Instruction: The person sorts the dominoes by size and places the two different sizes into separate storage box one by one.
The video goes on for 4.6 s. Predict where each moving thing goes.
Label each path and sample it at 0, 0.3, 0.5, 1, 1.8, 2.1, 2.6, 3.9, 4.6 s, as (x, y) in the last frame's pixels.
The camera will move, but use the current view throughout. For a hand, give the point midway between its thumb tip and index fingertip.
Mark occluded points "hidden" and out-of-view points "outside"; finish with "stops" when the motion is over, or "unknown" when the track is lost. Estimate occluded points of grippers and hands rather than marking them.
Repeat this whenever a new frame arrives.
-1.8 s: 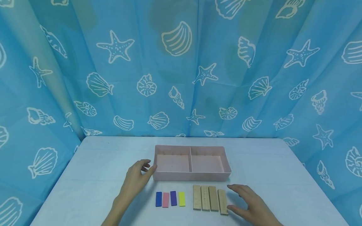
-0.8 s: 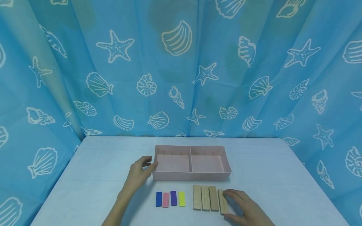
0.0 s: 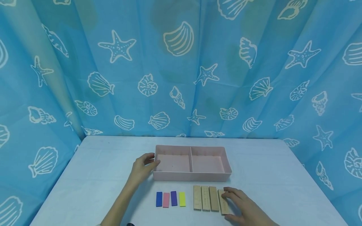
large plain wooden domino: (223, 202) (223, 202) (223, 202) (223, 202) (223, 203) (224, 204) (225, 198) (215, 167) (207, 159)
right hand: (222, 202) (222, 204) (222, 203) (221, 202) (221, 203) (223, 204) (224, 199) (215, 170) (207, 161)

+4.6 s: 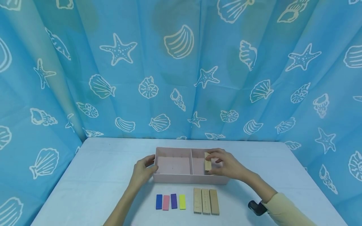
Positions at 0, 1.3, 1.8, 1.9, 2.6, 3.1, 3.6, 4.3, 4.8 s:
large plain wooden domino: (208, 162) (195, 165) stops
right hand: (208, 164) (195, 165) (195, 165) (195, 165) (195, 166) (197, 165) (200, 161) (214, 169) (217, 183)

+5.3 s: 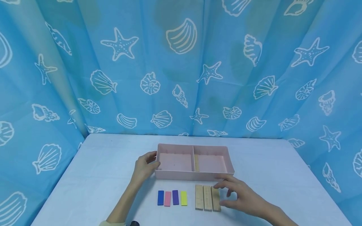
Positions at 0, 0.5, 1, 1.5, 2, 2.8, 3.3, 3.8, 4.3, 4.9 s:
large plain wooden domino: (216, 198) (216, 198) (216, 198) (216, 198) (216, 199) (218, 200) (220, 196) (221, 189) (219, 179) (214, 166)
right hand: (217, 192) (215, 199) (214, 201) (214, 200) (214, 200) (217, 201) (219, 199) (220, 192) (220, 182) (214, 169)

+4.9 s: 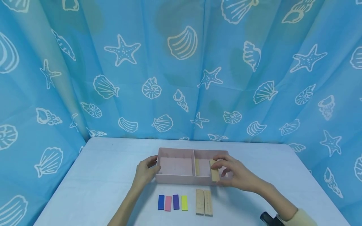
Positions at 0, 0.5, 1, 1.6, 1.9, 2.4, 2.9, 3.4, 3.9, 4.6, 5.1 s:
large plain wooden domino: (214, 170) (212, 166) (207, 164) (205, 165) (205, 166) stops
right hand: (214, 174) (212, 167) (208, 166) (206, 167) (205, 167) (205, 167) (204, 167) (203, 167) (203, 167) (204, 163) (209, 162)

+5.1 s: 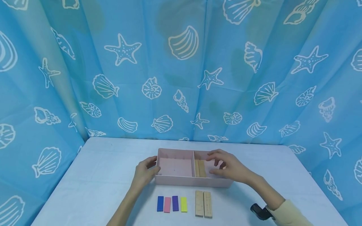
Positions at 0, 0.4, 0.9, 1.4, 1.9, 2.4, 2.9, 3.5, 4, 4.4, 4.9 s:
right hand: (209, 163) (211, 169) (213, 180) (210, 193) (207, 206) stops

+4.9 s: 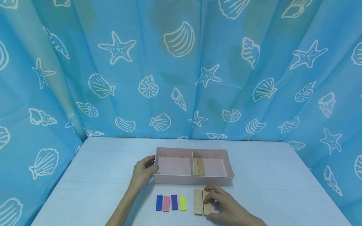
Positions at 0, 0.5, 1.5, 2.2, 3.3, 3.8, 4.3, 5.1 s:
large pale wooden domino: (207, 203) (207, 203) (211, 198) (215, 188) (215, 177) (212, 166) (205, 162) (199, 163)
right hand: (206, 206) (206, 205) (210, 203) (214, 193) (216, 182) (212, 171) (206, 166) (199, 166)

